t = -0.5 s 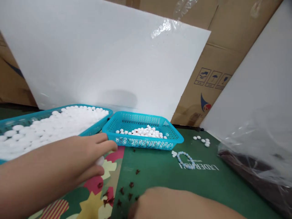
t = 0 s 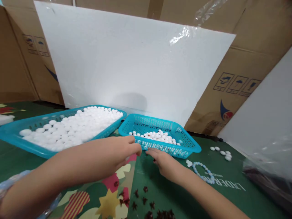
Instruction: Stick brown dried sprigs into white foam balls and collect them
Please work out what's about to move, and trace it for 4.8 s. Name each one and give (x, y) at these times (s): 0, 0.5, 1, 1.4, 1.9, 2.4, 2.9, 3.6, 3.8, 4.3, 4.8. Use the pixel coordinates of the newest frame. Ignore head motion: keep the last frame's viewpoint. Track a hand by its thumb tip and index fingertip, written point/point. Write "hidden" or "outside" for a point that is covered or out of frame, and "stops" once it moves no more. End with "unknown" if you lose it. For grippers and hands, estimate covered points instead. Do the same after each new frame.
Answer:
white foam ball: (127, 159) hidden hidden hidden hidden hidden hidden (115, 123) (113, 122) (114, 125) (113, 122)
pile of brown dried sprigs: (155, 212) (155, 212) (155, 212) outside outside outside outside outside outside outside outside
left hand: (127, 157)/(137, 161) (120, 167)/(112, 175) (122, 152)/(117, 151) (123, 131)/(124, 131) (121, 127)/(123, 126) (117, 124)/(118, 124) (124, 127)/(124, 127) (124, 128)/(122, 129) (122, 126)/(120, 127) (124, 129)/(122, 132) (122, 126)/(121, 128)
right hand: (157, 160)/(144, 152) (153, 173)/(142, 179) (121, 188)/(114, 175) (128, 217)/outside outside (127, 167)/(129, 170) (133, 200)/(128, 199) (141, 187)/(138, 188) (153, 205)/(151, 215) (130, 209)/(130, 213) outside

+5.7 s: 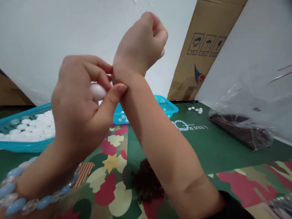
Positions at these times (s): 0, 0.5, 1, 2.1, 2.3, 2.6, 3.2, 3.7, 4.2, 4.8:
white foam ball: (97, 92) (98, 92) (98, 93) (110, 104) (117, 110) (123, 113) (132, 118) (132, 121) (130, 121) (129, 120)
brown dried sprig: hidden hidden hidden hidden hidden hidden (134, 105) (130, 111) (130, 108) (131, 111)

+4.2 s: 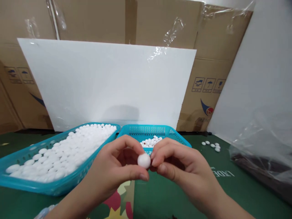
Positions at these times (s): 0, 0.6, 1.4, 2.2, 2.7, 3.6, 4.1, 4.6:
white foam ball: (144, 161) (143, 160) (146, 164) (150, 168) (154, 157) (161, 141) (135, 175) (143, 179)
left hand: (150, 175)/(144, 156) (151, 172)/(148, 162) (148, 169)/(140, 174) (153, 170)/(144, 178) (126, 148)/(127, 131) (85, 148)/(87, 149) (85, 151)/(82, 155) (87, 149)/(86, 154)
right hand: (153, 166)/(155, 176) (153, 161)/(154, 174) (152, 162)/(157, 177) (150, 158)/(160, 174) unknown

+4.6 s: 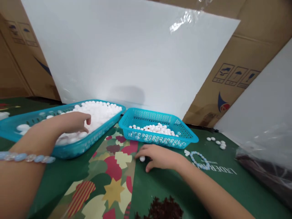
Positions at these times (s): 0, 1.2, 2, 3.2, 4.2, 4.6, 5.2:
white foam ball: hidden (120, 116) (147, 136) (166, 139) (166, 140) (167, 142) (170, 150)
brown dried sprig: hidden hidden (170, 152) (181, 154) (181, 150) (180, 150) (185, 157)
left hand: (90, 122)/(88, 127) (120, 119)/(123, 93) (147, 139)/(150, 124) (165, 140)/(174, 132) (169, 140)/(170, 142) (167, 148)/(171, 145) (165, 160)/(174, 161)

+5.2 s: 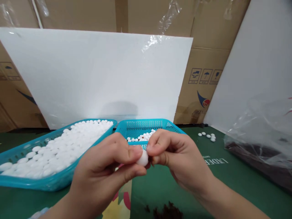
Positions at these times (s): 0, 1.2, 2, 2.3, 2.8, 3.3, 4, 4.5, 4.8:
white foam ball: (142, 158) (144, 170) (134, 145) (139, 165) (141, 171) (144, 172) (144, 172) (145, 169) (142, 146)
left hand: (143, 167)/(147, 167) (143, 171)/(139, 176) (134, 148)/(137, 144) (141, 168)/(143, 163) (141, 174)/(141, 174) (143, 175)/(143, 179) (143, 173)/(146, 176) (146, 169)/(141, 160) (139, 147)/(132, 142)
right hand: (143, 161)/(157, 159) (143, 165)/(164, 173) (144, 151)/(138, 144) (155, 158)/(148, 148) (164, 146)/(159, 140) (166, 140)/(157, 135) (163, 160)/(160, 161) (150, 167)/(146, 160) (143, 146)/(140, 148)

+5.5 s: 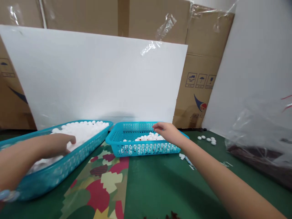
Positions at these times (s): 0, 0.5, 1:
left hand: (69, 143)/(74, 147) (75, 144)/(69, 152) (81, 133)/(80, 132)
right hand: (154, 129)/(149, 130) outside (138, 208)/(131, 216)

